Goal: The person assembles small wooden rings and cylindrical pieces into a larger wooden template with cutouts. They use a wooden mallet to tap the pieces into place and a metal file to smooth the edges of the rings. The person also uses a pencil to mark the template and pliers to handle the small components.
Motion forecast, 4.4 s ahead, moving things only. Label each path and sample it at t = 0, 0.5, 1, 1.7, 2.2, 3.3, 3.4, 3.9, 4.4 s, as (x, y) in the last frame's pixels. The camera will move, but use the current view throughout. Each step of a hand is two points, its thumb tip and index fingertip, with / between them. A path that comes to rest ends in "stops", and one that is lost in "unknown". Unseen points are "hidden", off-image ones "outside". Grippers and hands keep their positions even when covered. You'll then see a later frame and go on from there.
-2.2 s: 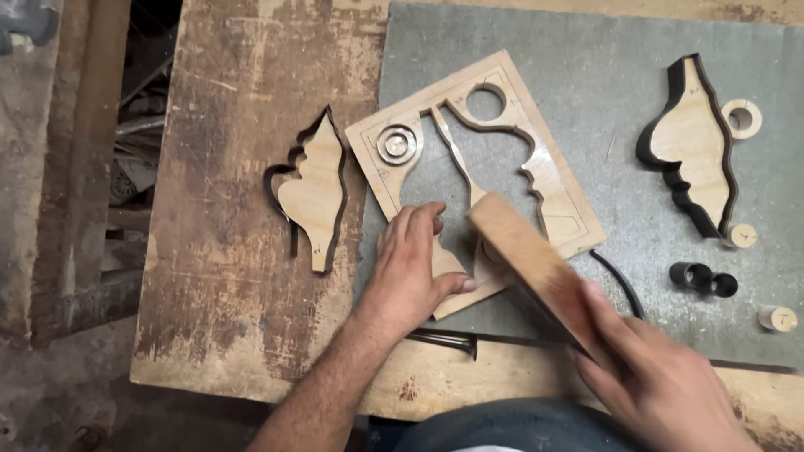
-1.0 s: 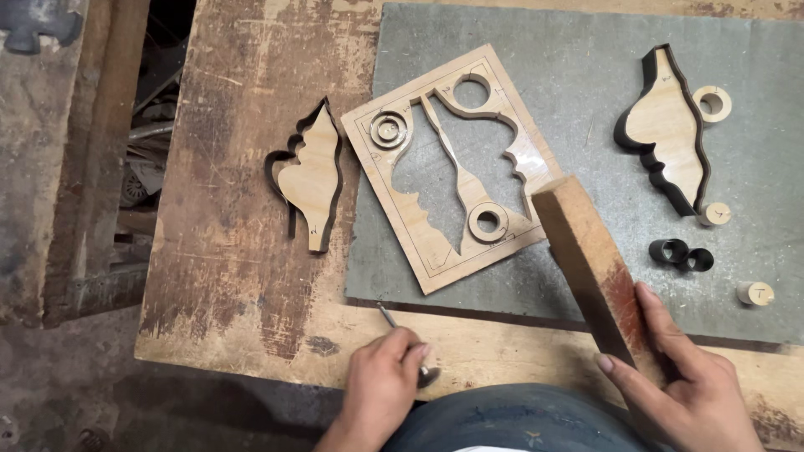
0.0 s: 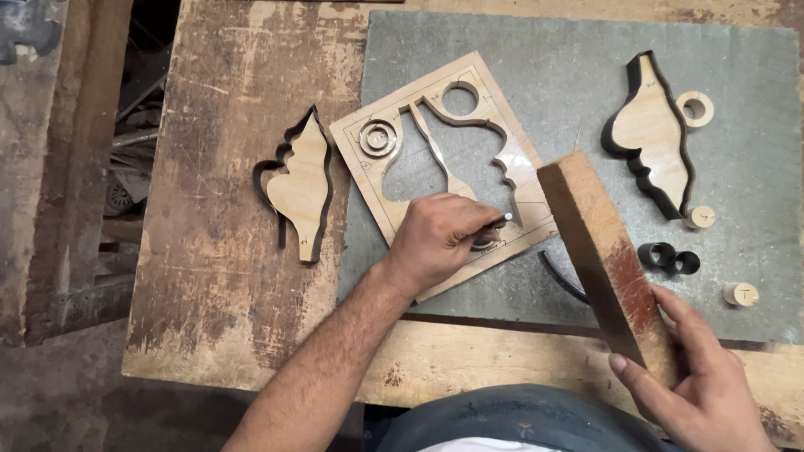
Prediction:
wooden block mallet with red stain: (613, 274) (618, 255) (562, 262) (563, 245) (616, 280) (610, 192) (573, 176) (581, 267) (588, 384)
metal punch with round head: (495, 226) (495, 225) (493, 226) (490, 228) (386, 199) (399, 196) (399, 194) (396, 200) (398, 227)
left hand: (494, 225)/(502, 217) (490, 226)/(502, 219) (482, 225)/(498, 217) (486, 227)/(501, 220) (405, 203)/(404, 197) (427, 229)/(400, 203) (428, 229)/(399, 203) (427, 231)/(398, 207) (411, 239)/(406, 234)
right hand: (620, 361)/(651, 289) (622, 362)/(666, 269) (599, 356)/(610, 256) (602, 359)/(618, 256) (630, 375)/(674, 293) (507, 212)/(514, 166) (487, 212)/(479, 172) (478, 302)/(475, 259) (632, 410)/(606, 357)

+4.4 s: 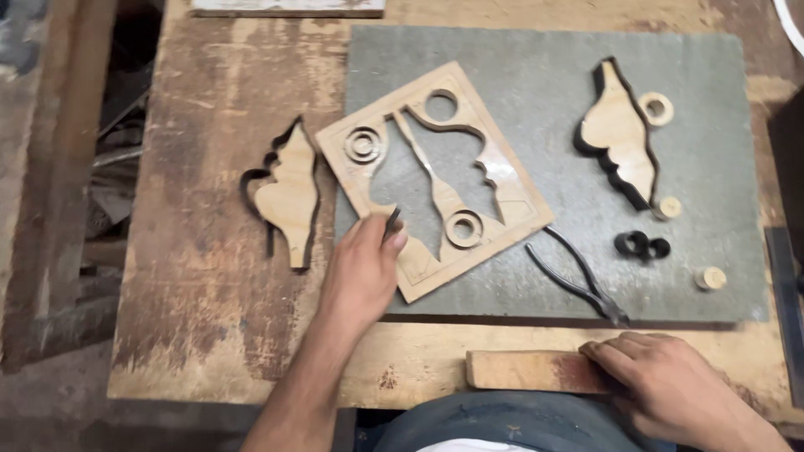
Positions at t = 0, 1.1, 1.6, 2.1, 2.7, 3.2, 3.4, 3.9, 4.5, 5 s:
square wooden template with cutouts: (433, 181) (443, 201) (442, 204) (440, 205) (443, 204) (443, 203) (445, 203) (440, 204) (454, 204) (458, 206)
metal punch with round head: (388, 229) hidden (412, 331) stops
black pliers: (583, 284) (645, 316) (579, 237) (553, 250) (558, 264) (568, 272) (607, 293) (563, 335) (558, 343) (558, 343)
left hand: (401, 240)/(395, 235) (461, 339)/(462, 268) (464, 297)/(464, 213) (469, 296)/(462, 213) (469, 294)/(463, 212) (470, 294)/(465, 211) (470, 295)/(465, 211) (465, 292)/(460, 207) (473, 294)/(470, 208) (476, 297)/(472, 208)
right hand: (613, 395)/(587, 347) (625, 346)/(630, 328) (586, 276)/(602, 263) (551, 266)/(568, 274) (556, 272)/(570, 259) (564, 266)/(583, 260) (595, 293)/(613, 280) (574, 380)/(567, 349) (622, 421)/(605, 391) (638, 343)/(630, 304)

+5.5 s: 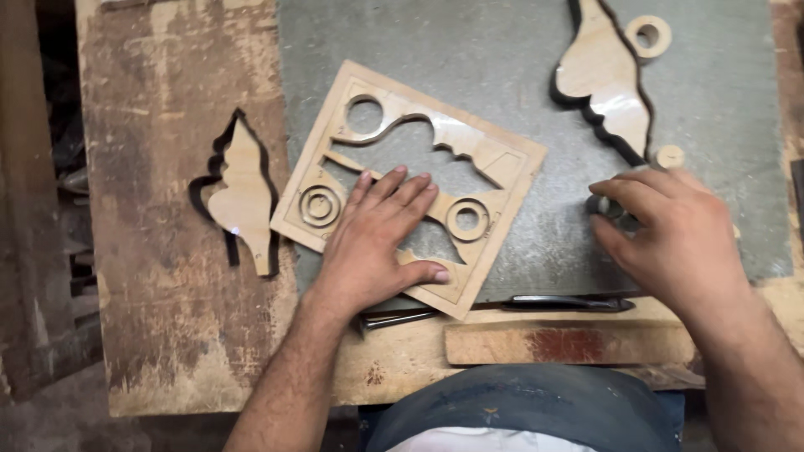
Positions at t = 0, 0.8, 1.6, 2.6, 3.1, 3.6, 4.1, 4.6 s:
wooden block mallet with red stain: (568, 344) (568, 344) (568, 344) (581, 345) (616, 279) (575, 269) (552, 264) (548, 269)
black metal ring: (605, 206) (465, 226) (466, 224) (463, 214) (459, 218) (458, 221) hidden hidden
left hand: (447, 284)/(432, 186) (443, 287)/(430, 188) (443, 288)/(431, 187) (486, 227)/(463, 201) (490, 231)/(462, 207) (489, 240)/(460, 210) (447, 277)/(414, 234) (441, 276)/(409, 250)
right hand: (594, 221)/(594, 186) (462, 242)/(473, 216) (456, 233)/(490, 222) (637, 381)/(643, 339) (642, 359)/(669, 291) (616, 347)/(633, 268) (593, 344)/(604, 262) (583, 346)/(591, 261)

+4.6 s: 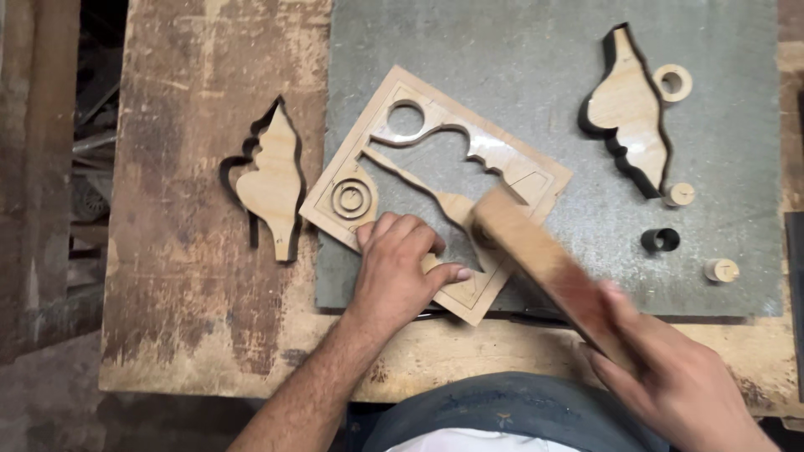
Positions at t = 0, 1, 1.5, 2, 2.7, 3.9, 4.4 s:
square wooden template with cutouts: (436, 195) (419, 189) (427, 191) (434, 195) (440, 193) (445, 177) (446, 177)
wooden block mallet with red stain: (568, 284) (639, 301) (639, 301) (639, 301) (639, 301) (590, 309) (591, 327)
small wooden cylinder plug: (680, 195) (680, 195) (680, 195) (688, 199) (496, 228) (499, 207) (492, 210)
left hand: (468, 278)/(438, 251) (464, 274)/(435, 249) (467, 279)/(437, 251) (467, 280)/(439, 251) (473, 277)/(443, 243) (497, 226)/(487, 190) (492, 235)/(478, 194)
right hand: (595, 362)/(609, 280) (691, 323)/(734, 292) (701, 271)/(758, 240) (663, 208)/(687, 184) (499, 246)/(487, 213) (613, 359)/(628, 346) (584, 346)/(602, 333)

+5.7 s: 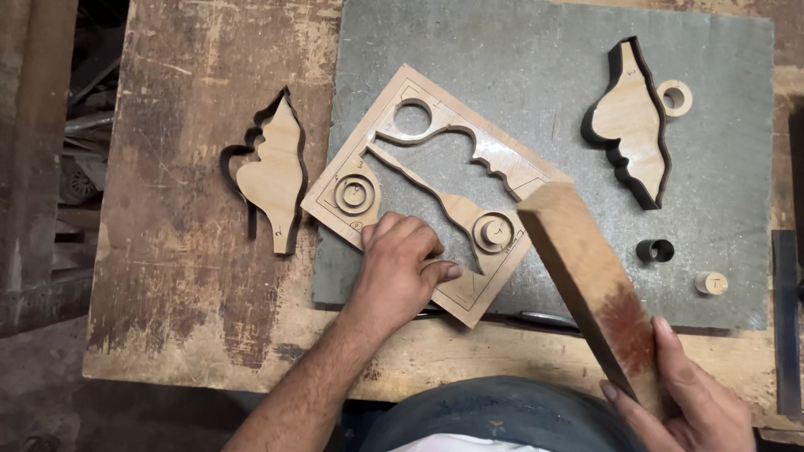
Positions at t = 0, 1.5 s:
wooden block mallet with red stain: (608, 308) (629, 308)
metal punch with round head: (430, 313) (407, 335)
left hand: (459, 273)/(436, 257) (385, 342)/(378, 333)
right hand: (608, 382)/(640, 309) (630, 390)/(667, 332)

